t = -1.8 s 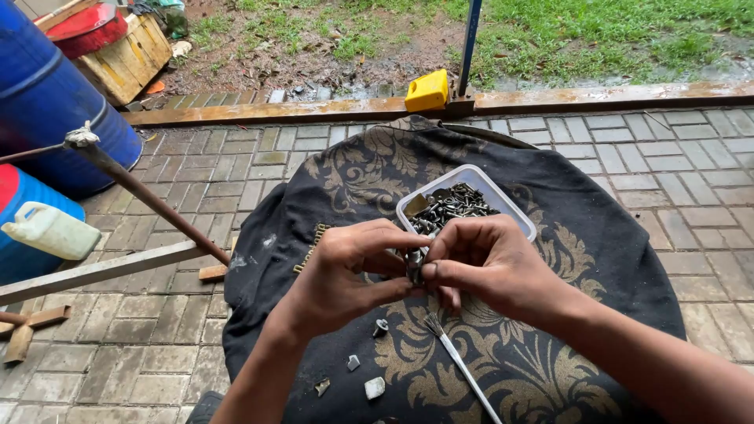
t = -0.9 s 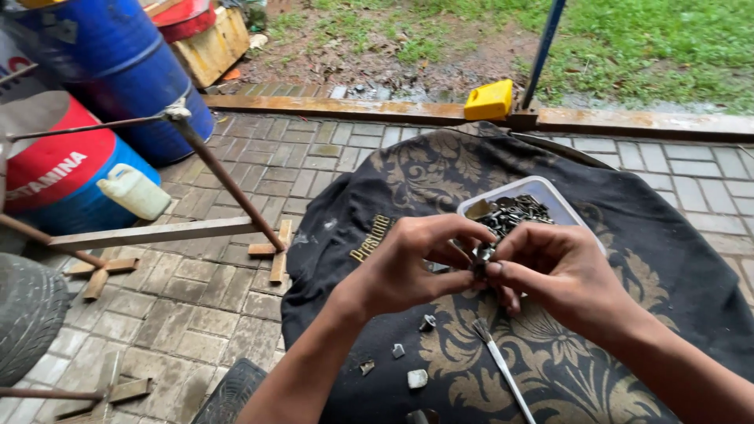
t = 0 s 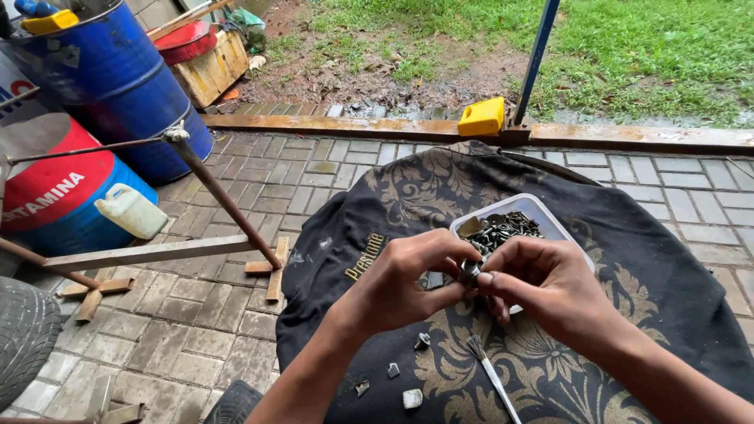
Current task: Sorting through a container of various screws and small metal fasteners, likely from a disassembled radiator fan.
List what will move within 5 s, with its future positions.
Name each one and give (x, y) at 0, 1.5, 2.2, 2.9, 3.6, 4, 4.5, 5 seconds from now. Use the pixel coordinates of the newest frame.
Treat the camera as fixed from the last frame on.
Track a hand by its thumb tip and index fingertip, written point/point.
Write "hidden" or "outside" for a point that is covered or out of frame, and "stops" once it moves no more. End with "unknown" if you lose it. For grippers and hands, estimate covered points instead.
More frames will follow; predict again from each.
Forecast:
threaded cylindrical metal part: (469, 271) (473, 282) (476, 283) (474, 282) (477, 285) (479, 291) (474, 274) (473, 267)
left hand: (474, 288)/(479, 262) (463, 299)/(491, 257) (479, 309)/(489, 251) (476, 302)/(490, 251) (494, 300)/(493, 251) (496, 301)/(498, 260) (481, 287)/(483, 242) (482, 287)/(482, 235)
right hand: (478, 282)/(480, 282) (488, 285)/(488, 275) (499, 283)/(494, 280) (489, 289)/(491, 277) (485, 291)/(499, 291) (489, 297)/(501, 295) (493, 280)/(485, 267) (490, 292)/(494, 282)

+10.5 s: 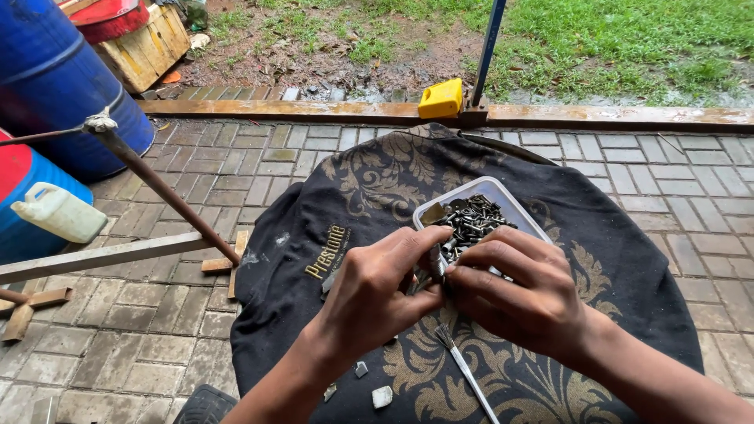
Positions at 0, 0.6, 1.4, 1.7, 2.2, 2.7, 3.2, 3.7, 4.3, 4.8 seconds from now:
right hand: (448, 287)/(453, 273) (447, 293)/(452, 277) (452, 269)/(455, 267) (457, 273)/(457, 272) (452, 287)/(455, 280) (451, 289)/(454, 280) (449, 283)/(452, 277) (447, 290)/(453, 279) (450, 282)/(456, 275) (454, 263)/(461, 265)

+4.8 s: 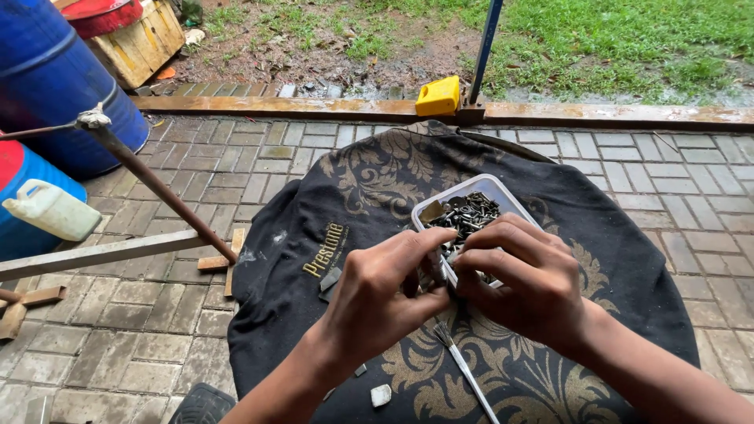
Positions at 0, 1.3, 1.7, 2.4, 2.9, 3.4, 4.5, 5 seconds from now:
threaded cylindrical metal part: (443, 266) (416, 238) (416, 238) (417, 238) (434, 268) (444, 257) stops
thin silver-handled brush: (464, 372) (464, 372) (472, 381) (413, 389) (586, 222) (585, 258) (567, 318) (563, 319)
left hand: (443, 284)/(453, 233) (421, 254)/(423, 198) (423, 260)/(423, 206) (423, 264)/(423, 209) (459, 292)/(436, 268) (441, 272)/(454, 260) (445, 270)/(450, 244) (448, 264)/(455, 250)
right hand: (453, 261)/(460, 263) (459, 346)/(469, 344) (479, 356)/(465, 353) (441, 366)/(447, 367) (505, 252)/(518, 246) (491, 247)/(505, 248) (468, 274)/(500, 282) (472, 270)/(494, 287)

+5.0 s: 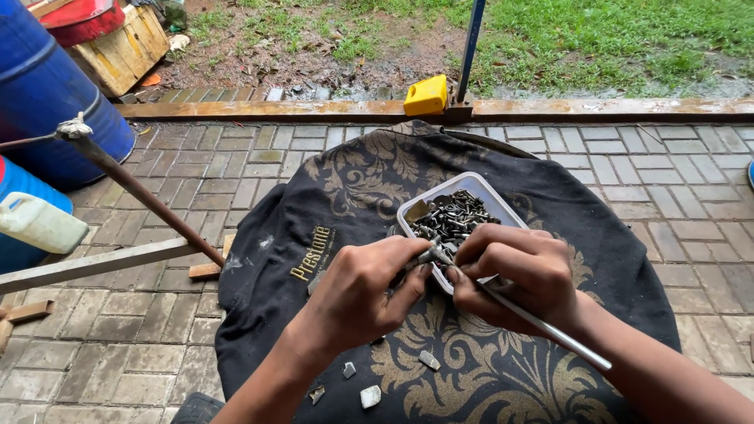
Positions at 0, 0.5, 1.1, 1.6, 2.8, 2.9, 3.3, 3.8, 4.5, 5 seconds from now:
threaded cylindrical metal part: (425, 254) (420, 247) (415, 251) (416, 242) (419, 245) (418, 244) (413, 240) (408, 252) (419, 250) (422, 248)
thin silver-handled brush: (522, 312) (525, 313) (516, 307) (536, 292) (531, 293) (536, 295) (530, 292) (538, 287) (545, 283) (525, 309)
left hand: (430, 262)/(437, 248) (419, 255)/(430, 247) (426, 267)/(425, 244) (425, 259)/(419, 243) (431, 261)/(416, 250) (432, 263)/(414, 249) (428, 260)/(411, 244) (427, 265)/(422, 245) (435, 269)/(415, 247) (436, 266)/(417, 248)
right hand: (453, 267)/(476, 284) (453, 267)/(471, 283) (440, 282)/(460, 273) (454, 264)/(476, 259) (452, 267)/(463, 261) (455, 271)/(467, 264) (450, 274)/(463, 261) (453, 272)/(470, 274) (462, 261)/(478, 256) (455, 283)/(463, 263)

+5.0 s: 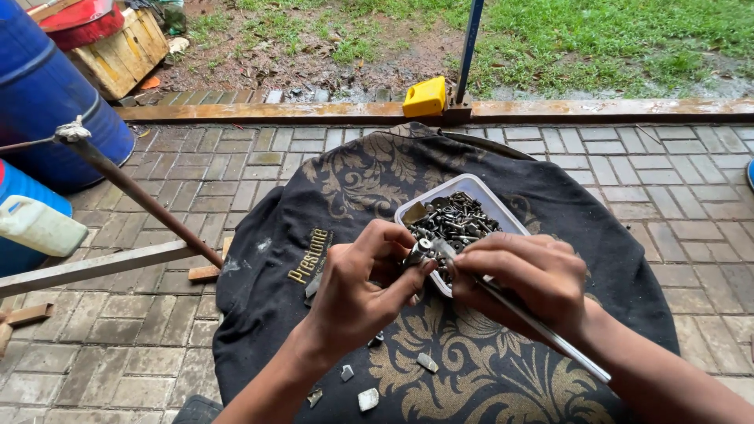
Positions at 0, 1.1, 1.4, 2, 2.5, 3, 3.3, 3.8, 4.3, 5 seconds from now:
threaded cylindrical metal part: (418, 251) (416, 255) (416, 257) (404, 297) (395, 294) (397, 295) (398, 297) (403, 304) (399, 303) (397, 281)
thin silver-handled brush: (521, 312) (534, 319) (530, 310) (536, 335) (532, 353) (542, 372) (544, 357) (548, 354) (547, 359) (513, 359)
left hand: (433, 269)/(413, 251) (431, 268)/(424, 253) (414, 264)/(432, 248) (393, 285)/(400, 285) (402, 293)/(395, 287) (407, 299)/(402, 287) (409, 300)/(403, 290) (414, 309)/(413, 298) (411, 305)/(408, 294) (403, 275)/(403, 270)
right hand: (452, 286)/(459, 266) (456, 274)/(466, 265) (450, 271)/(466, 257) (445, 322)/(453, 308) (437, 340)/(446, 326) (437, 345)/(447, 345) (438, 331)/(451, 343) (446, 328)/(447, 318) (443, 344)/(467, 326) (436, 339)/(443, 335)

